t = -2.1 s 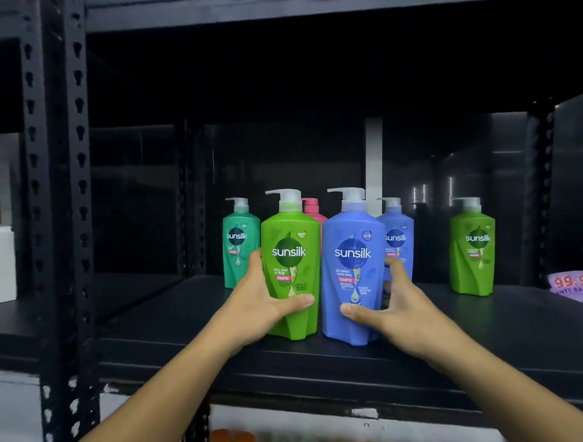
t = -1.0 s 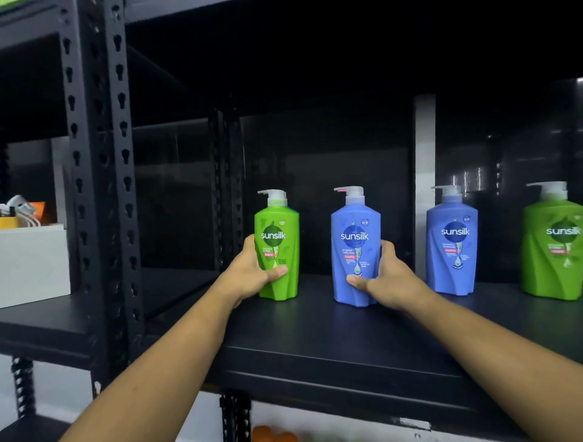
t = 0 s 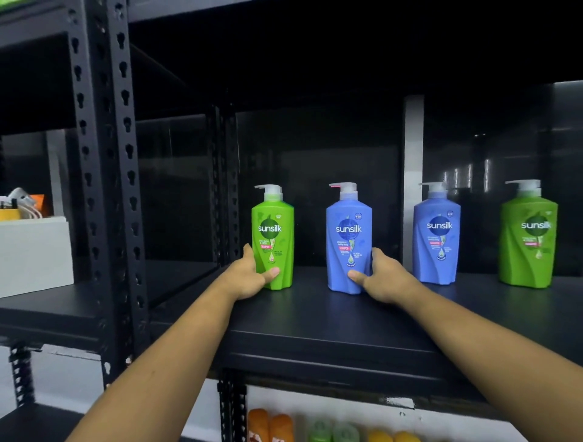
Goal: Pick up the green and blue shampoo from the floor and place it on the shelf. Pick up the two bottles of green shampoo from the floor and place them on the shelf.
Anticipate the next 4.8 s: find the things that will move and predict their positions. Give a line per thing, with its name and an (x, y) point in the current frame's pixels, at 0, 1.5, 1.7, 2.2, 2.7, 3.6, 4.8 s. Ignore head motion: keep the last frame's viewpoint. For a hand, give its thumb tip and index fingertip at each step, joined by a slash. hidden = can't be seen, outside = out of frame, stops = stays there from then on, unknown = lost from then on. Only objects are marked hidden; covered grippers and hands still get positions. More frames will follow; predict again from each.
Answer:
left hand: (278, 270)/(251, 244) outside outside outside outside outside outside
right hand: (350, 273)/(364, 257) outside outside outside outside outside outside

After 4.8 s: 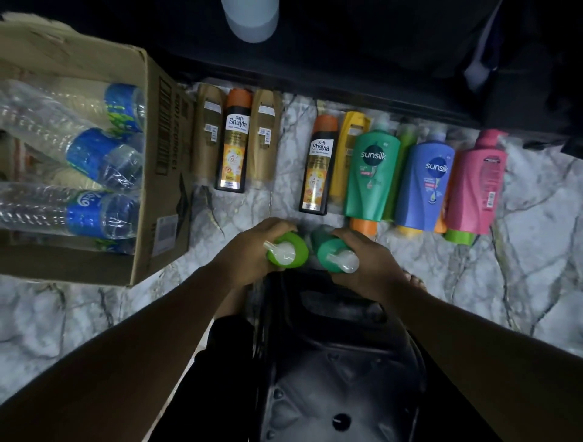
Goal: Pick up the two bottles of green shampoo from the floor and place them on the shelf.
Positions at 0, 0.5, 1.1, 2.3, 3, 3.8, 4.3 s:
teal green shampoo pump bottle: (333, 252) (480, 346) hidden hidden hidden hidden hidden
left hand: (284, 270)/(295, 231) (320, 395)/(335, 262) unknown
right hand: (333, 280)/(333, 232) (432, 400)/(448, 274) unknown

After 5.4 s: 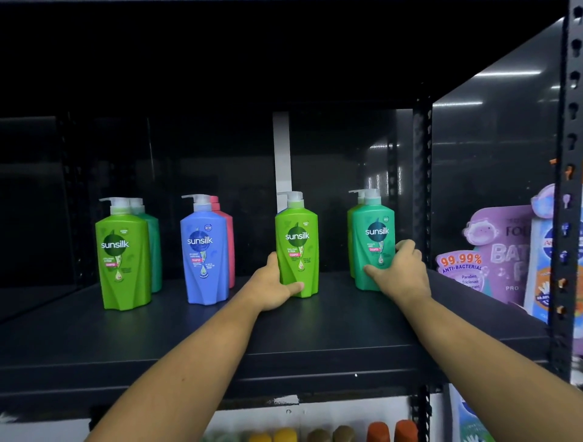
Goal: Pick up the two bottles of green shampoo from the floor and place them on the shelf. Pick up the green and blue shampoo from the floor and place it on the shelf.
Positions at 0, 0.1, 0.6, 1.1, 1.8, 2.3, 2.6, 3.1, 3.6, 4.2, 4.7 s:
left hand: (302, 285)/(286, 259) (303, 285)/(288, 268) (289, 315)/(275, 302) (242, 424)/(249, 388) outside outside outside outside outside outside outside
right hand: (366, 270)/(397, 252) (367, 266)/(389, 250) (322, 305)/(320, 289) (280, 424)/(271, 373) outside outside outside outside outside outside unknown

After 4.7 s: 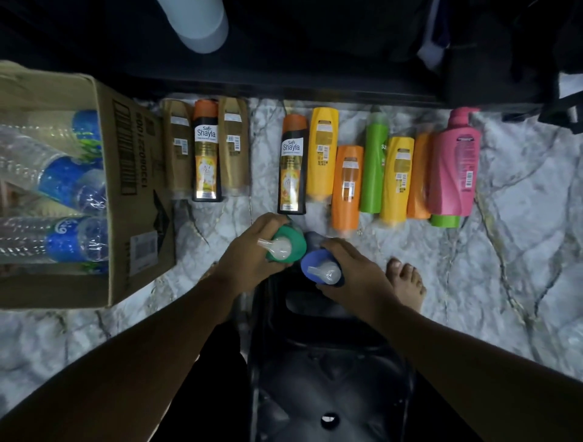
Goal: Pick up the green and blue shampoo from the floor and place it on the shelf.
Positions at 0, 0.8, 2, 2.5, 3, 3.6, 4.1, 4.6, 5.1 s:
blue shampoo pump bottle: (322, 267) (331, 259) hidden hidden hidden hidden hidden hidden hidden
right hand: (319, 288)/(322, 245) (323, 284)/(336, 246) unknown

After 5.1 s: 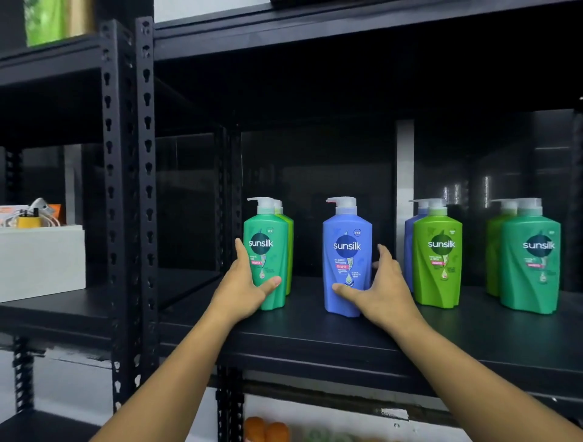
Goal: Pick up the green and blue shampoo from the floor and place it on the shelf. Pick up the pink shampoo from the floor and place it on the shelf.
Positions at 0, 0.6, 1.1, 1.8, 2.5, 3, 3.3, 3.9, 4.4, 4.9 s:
left hand: (281, 278)/(238, 236) (331, 336)/(320, 321) outside outside outside outside outside outside outside outside
right hand: (335, 290)/(375, 248) (371, 355)/(364, 334) outside outside outside outside outside outside outside outside

